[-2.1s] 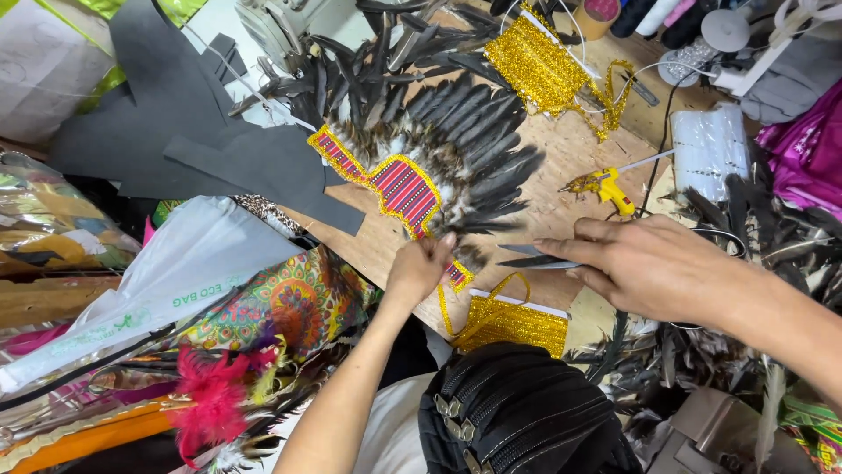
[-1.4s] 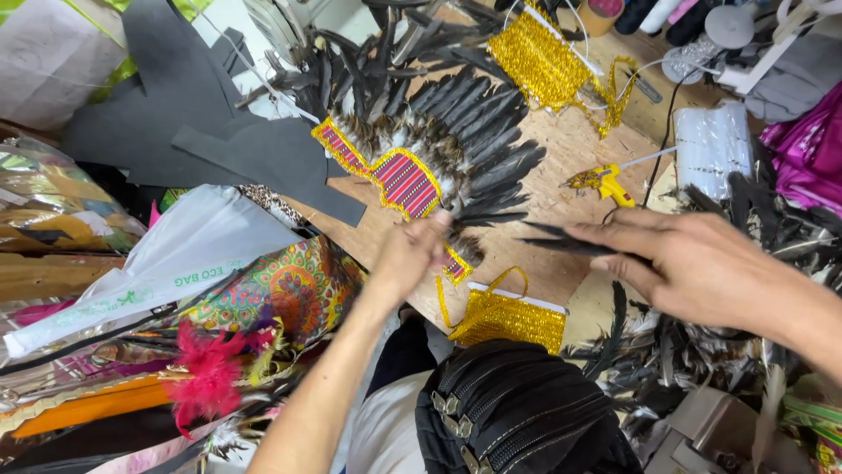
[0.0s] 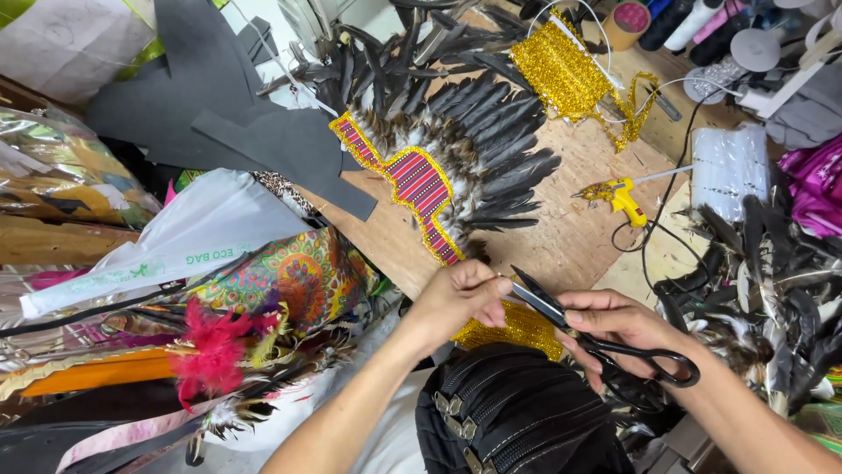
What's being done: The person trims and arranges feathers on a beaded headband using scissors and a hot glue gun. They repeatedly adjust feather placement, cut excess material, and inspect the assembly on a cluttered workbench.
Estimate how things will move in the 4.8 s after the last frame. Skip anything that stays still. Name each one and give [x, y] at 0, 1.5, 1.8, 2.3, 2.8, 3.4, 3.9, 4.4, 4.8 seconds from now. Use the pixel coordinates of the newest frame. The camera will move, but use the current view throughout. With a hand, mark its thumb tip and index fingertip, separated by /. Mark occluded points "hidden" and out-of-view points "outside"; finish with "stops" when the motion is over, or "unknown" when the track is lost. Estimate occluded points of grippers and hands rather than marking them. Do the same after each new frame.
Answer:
feathered headdress with red and gold band: [445, 158] [445, 158] [438, 153] [436, 137] [431, 131] [426, 135] [426, 135] [424, 133] [435, 134]
black scissors: [589, 342] [597, 351] [587, 344] [540, 288] [528, 264] [524, 263] stops
left hand: [509, 287]/[495, 294] [405, 266]/[407, 260] [444, 247]/[440, 246] [456, 213]/[448, 220] [451, 203]/[442, 213] [454, 208]/[442, 221] [459, 214]/[451, 224] [469, 218]/[460, 216] [470, 219]/[463, 215]
right hand: [570, 325]/[541, 314] [578, 326]/[557, 312] [566, 327]/[549, 322] [533, 297]/[521, 273] [529, 274]/[516, 251] [535, 275]/[514, 254] [533, 277]/[510, 256] [530, 281]/[510, 258] [516, 279]/[506, 258]

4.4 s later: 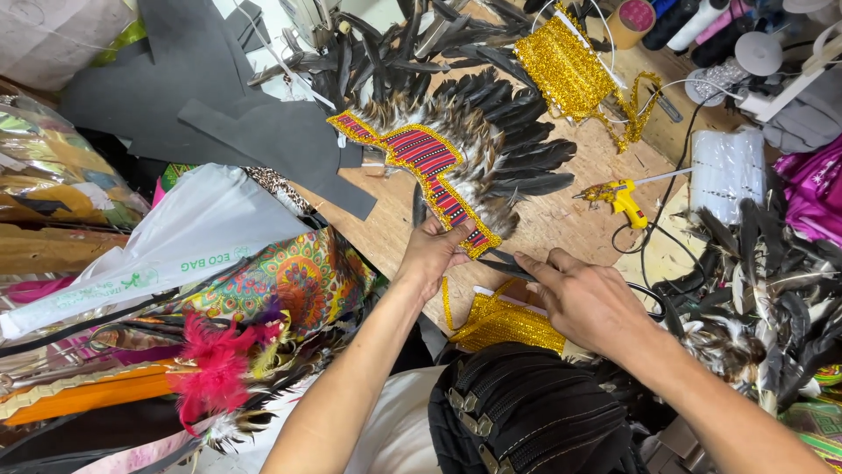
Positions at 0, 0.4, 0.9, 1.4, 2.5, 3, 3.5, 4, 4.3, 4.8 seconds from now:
feathered headdress with red and gold band: [445, 137] [450, 137] [448, 135] [457, 136] [463, 138] [456, 136] [446, 127] [465, 130] [475, 124] [462, 125]
black scissors: [531, 271] [535, 267] [534, 263] [536, 259] [532, 252] [542, 270] [565, 252] [588, 262] stops
left hand: [478, 221]/[467, 218] [477, 221]/[468, 216] [474, 212]/[465, 207] [476, 217]/[468, 210] [474, 217]/[464, 212] [459, 218]/[449, 219] [472, 195]/[466, 212] [497, 199]/[488, 216] [507, 193]/[497, 216] [493, 190]/[493, 212]
right hand: [542, 287]/[520, 263] [532, 288]/[519, 264] [532, 277]/[519, 256] [543, 267]/[528, 257] [534, 260]/[526, 257] [584, 293]/[566, 276] [557, 265]/[553, 248] [535, 220]/[525, 226] [549, 222]/[540, 231] [543, 269]/[549, 259]

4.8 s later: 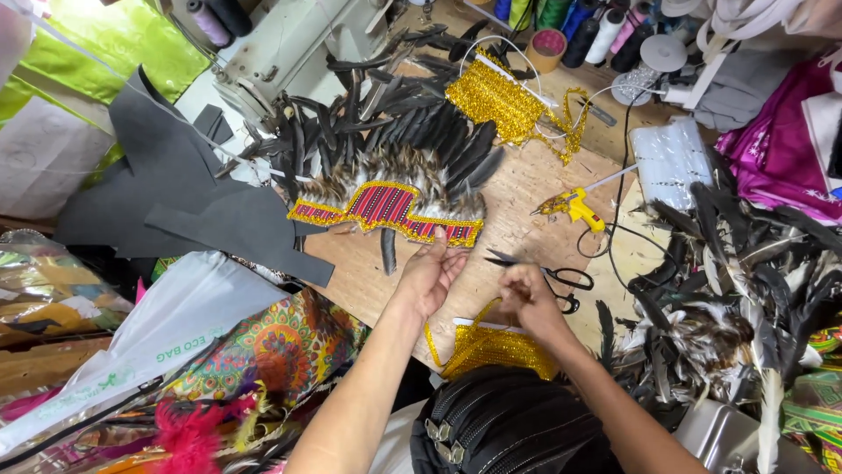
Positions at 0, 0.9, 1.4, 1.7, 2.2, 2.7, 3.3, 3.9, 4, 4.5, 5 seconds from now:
feathered headdress with red and gold band: [400, 175] [394, 185] [400, 188] [399, 189] [396, 186] [393, 186] [398, 193] [389, 199] stops
left hand: [441, 227]/[447, 246] [464, 276]/[462, 280] [434, 298]/[447, 308] [442, 280]/[446, 281] [440, 271]/[444, 276] [449, 271]/[451, 269] [438, 278]/[432, 277] [425, 293]/[425, 295] [418, 295]/[417, 298] [392, 268]/[393, 276] [350, 272]/[370, 278]
right hand: [504, 291]/[508, 280] [452, 238]/[464, 252] [467, 241]/[475, 255] [468, 247]/[469, 263] [458, 245]/[465, 265] [457, 248]/[465, 265] [447, 262]/[466, 273] [434, 282]/[449, 285] [429, 289]/[443, 289] [428, 286]/[437, 285] [434, 282]/[443, 287]

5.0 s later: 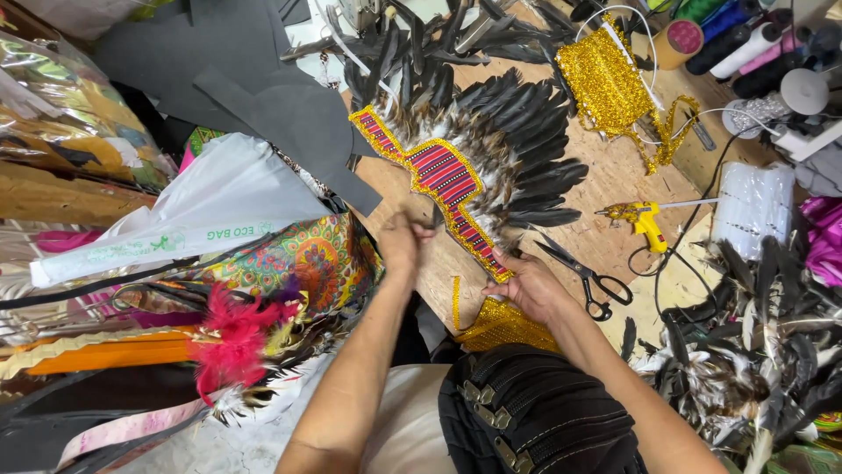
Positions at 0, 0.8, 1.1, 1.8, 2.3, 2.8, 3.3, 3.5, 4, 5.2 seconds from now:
left hand: [404, 212]/[423, 226] [372, 197]/[394, 210] [420, 203]/[413, 196] [422, 197]/[421, 193] [394, 260]/[403, 283] [427, 298]/[425, 305] [491, 259]/[486, 256] [480, 258]/[475, 255] [479, 257]/[476, 252] [475, 251]/[473, 244]
right hand: [493, 252]/[491, 259] [512, 246]/[509, 250] [513, 249]/[507, 252] [513, 247]/[506, 252] [518, 246]/[512, 250] [515, 251]/[504, 258] [508, 250]/[497, 257] [500, 249]/[493, 254] [496, 253]/[489, 255] [493, 251]/[484, 247]

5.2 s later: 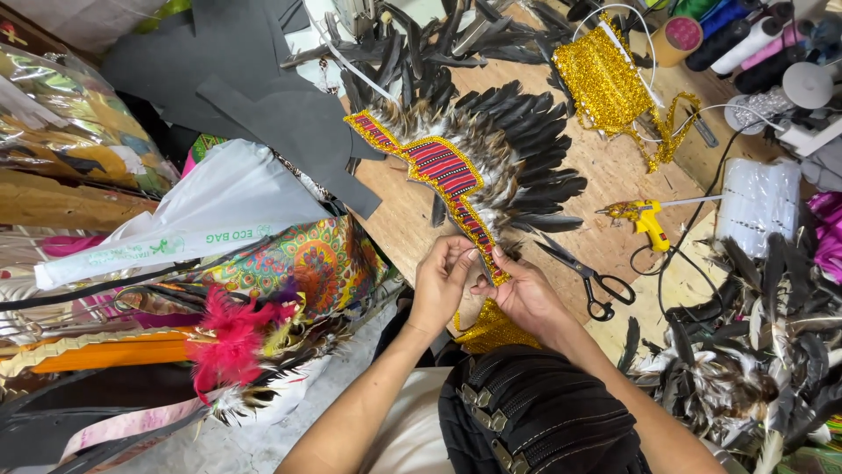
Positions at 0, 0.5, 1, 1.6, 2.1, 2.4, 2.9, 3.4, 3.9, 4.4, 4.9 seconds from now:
feathered headdress with red and gold band: [470, 150] [464, 147] [459, 157] [459, 156] [453, 160] [458, 163] [460, 170] [465, 169] [463, 165] [467, 159] [466, 141]
left hand: [473, 250]/[471, 243] [482, 266]/[483, 266] [469, 296]/[474, 296] [471, 267]/[467, 263] [486, 314]/[486, 310] [380, 341]/[382, 343] [371, 349]/[374, 333] [428, 308]/[441, 303] [441, 291]/[449, 267] [451, 246]/[466, 267] [453, 191]/[465, 218]
right hand: [491, 251]/[484, 247] [495, 249]/[488, 250] [486, 254]/[478, 259] [486, 255]/[477, 260] [493, 255]/[482, 264] [502, 258]/[491, 255] [501, 261]/[506, 269] [512, 253]/[513, 264] [511, 235]/[511, 248] [529, 221]/[520, 239] [546, 233]/[534, 230]

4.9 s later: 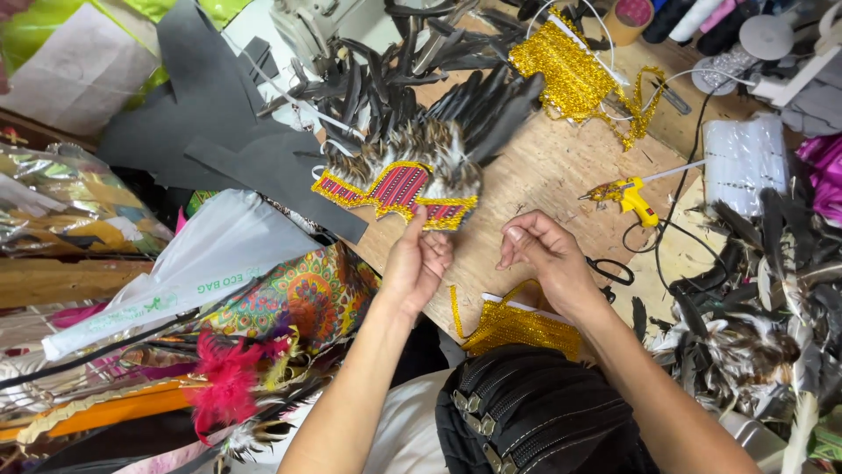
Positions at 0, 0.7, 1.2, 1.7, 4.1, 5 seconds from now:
feathered headdress with red and gold band: [424, 158] [421, 165] [460, 164] [453, 169] stops
left hand: [420, 207]/[435, 230] [438, 222]/[445, 254] [425, 248]/[413, 254] [491, 340]/[485, 325] unknown
right hand: [513, 232]/[502, 231] [501, 274]/[493, 265] [516, 321]/[513, 307] [482, 323]/[478, 308] unknown

